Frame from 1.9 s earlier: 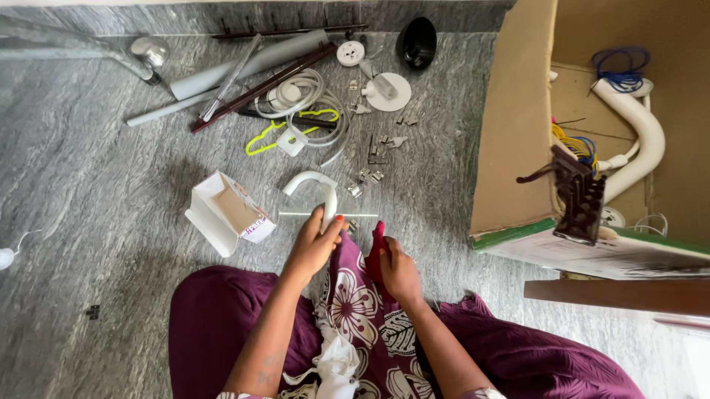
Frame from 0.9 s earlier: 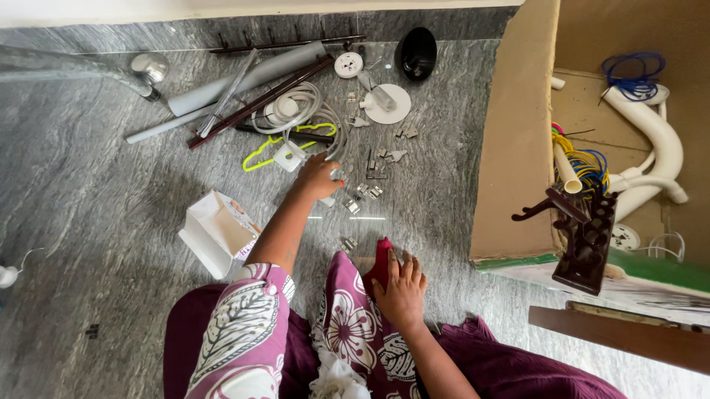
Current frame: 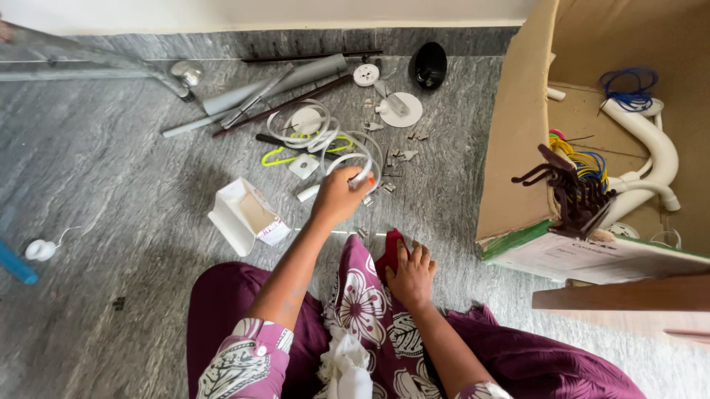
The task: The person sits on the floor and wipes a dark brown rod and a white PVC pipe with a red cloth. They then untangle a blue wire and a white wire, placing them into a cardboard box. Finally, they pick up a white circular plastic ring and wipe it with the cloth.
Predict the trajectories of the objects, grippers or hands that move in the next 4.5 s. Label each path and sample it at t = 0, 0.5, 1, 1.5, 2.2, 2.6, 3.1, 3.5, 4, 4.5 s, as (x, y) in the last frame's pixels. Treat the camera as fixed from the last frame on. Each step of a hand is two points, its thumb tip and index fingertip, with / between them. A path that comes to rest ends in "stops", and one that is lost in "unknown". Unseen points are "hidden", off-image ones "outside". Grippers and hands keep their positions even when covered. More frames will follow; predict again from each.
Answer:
white flat LED strip wire: (338, 150) (306, 290) outside (311, 355) (294, 249) (278, 240) (274, 230) (256, 248) (311, 275) (341, 240)
left hand: (373, 181)/(366, 176) (318, 166)/(333, 147) (290, 313)/(365, 180) (304, 232)/(321, 211) (287, 214)/(292, 206) (267, 219)/(269, 212) (263, 240)/(270, 239) (282, 224)/(281, 194) (348, 253)/(353, 245) (320, 223)/(313, 216)
right hand: (388, 269)/(404, 239) (384, 261)/(408, 227) (394, 257)/(404, 236) (374, 290)/(360, 281) (369, 281)/(373, 239) (387, 246)/(389, 226) (398, 238)/(392, 224) (370, 251)/(383, 205) (444, 229)/(454, 205) (518, 217)/(519, 203)

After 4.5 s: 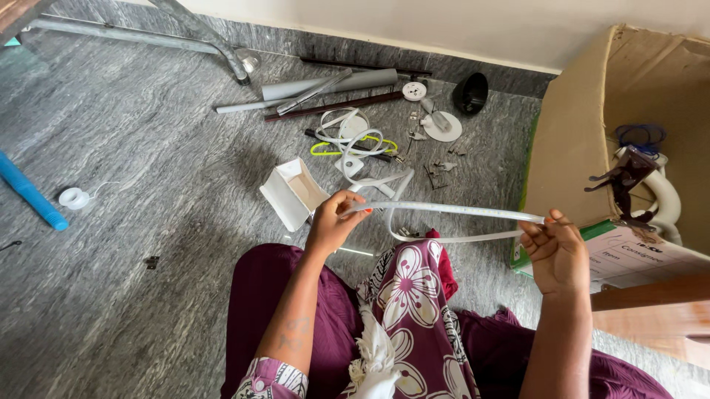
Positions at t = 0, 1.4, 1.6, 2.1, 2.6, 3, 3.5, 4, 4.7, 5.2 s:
white flat LED strip wire: (433, 211) (395, 235) (415, 238) (425, 239) (414, 237) (407, 230) (405, 230) (406, 232) (410, 239) (416, 247)
left hand: (367, 212)/(361, 205) (362, 201)/(371, 222) (384, 205)/(399, 210) (415, 267)/(433, 218) (418, 258)/(414, 206) (409, 235)/(403, 205) (408, 233)/(401, 207) (407, 234)/(403, 213) (408, 240)/(408, 220) (415, 249)/(423, 234)
right hand: (556, 222)/(555, 210) (391, 261)/(403, 231) (411, 267)/(425, 241) (417, 264)/(433, 242) (416, 261)/(423, 236) (423, 258)/(425, 234) (422, 259)/(423, 238) (422, 258)/(424, 233) (421, 260)/(425, 245) (422, 264)/(421, 264)

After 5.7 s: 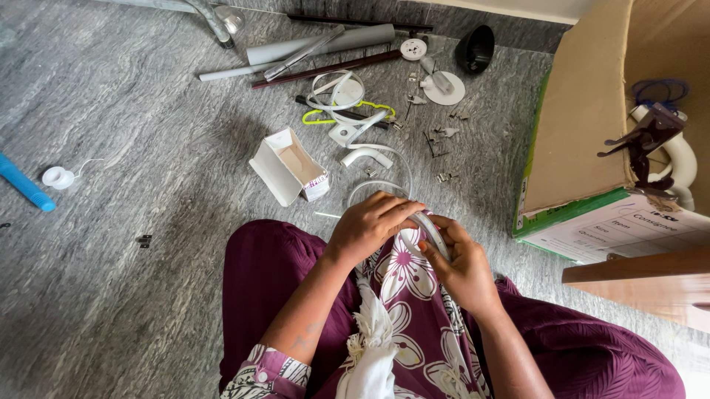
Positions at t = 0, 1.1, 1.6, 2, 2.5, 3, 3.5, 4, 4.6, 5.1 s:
white flat LED strip wire: (425, 227) (430, 224) (433, 225) (425, 222) (418, 221) (416, 207) (421, 220) (420, 219) (422, 211) (428, 215)
left hand: (413, 226)/(422, 202) (412, 238)/(412, 229) (413, 233)/(425, 204) (411, 218)/(418, 193) (402, 212)/(411, 193) (396, 199)/(400, 188) (420, 230)/(424, 204) (407, 213)/(411, 207) (399, 197)/(410, 195) (409, 217)/(414, 204)
right hand: (422, 246)/(428, 218) (460, 234)/(453, 224) (450, 232)/(448, 219) (436, 236)/(437, 226) (424, 242)/(422, 232) (423, 236)/(437, 216) (434, 240)/(432, 222) (422, 237)/(428, 223) (444, 230)/(443, 218) (449, 227)/(447, 204)

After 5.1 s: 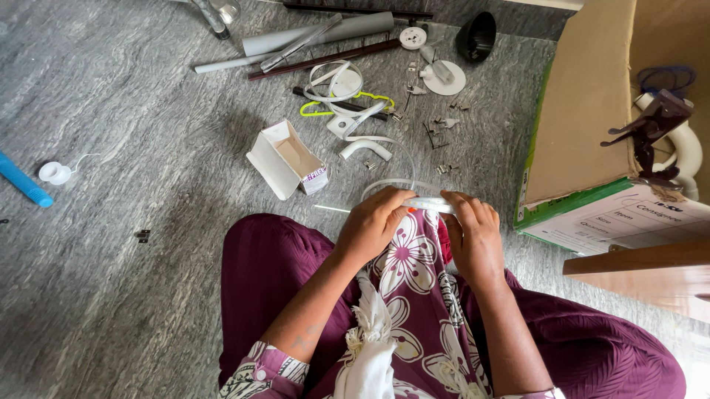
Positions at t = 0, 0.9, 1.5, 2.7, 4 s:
white flat LED strip wire: (426, 204) (421, 198) (400, 207) (394, 220) (402, 211)
left hand: (407, 207)/(412, 193) (391, 195)/(402, 194) (365, 190)/(375, 197) (372, 182)/(380, 205) (400, 199)/(401, 187)
right hand: (448, 216)/(446, 193) (459, 215)/(456, 205) (420, 227)/(425, 222) (398, 243)/(411, 226) (419, 227)/(420, 222)

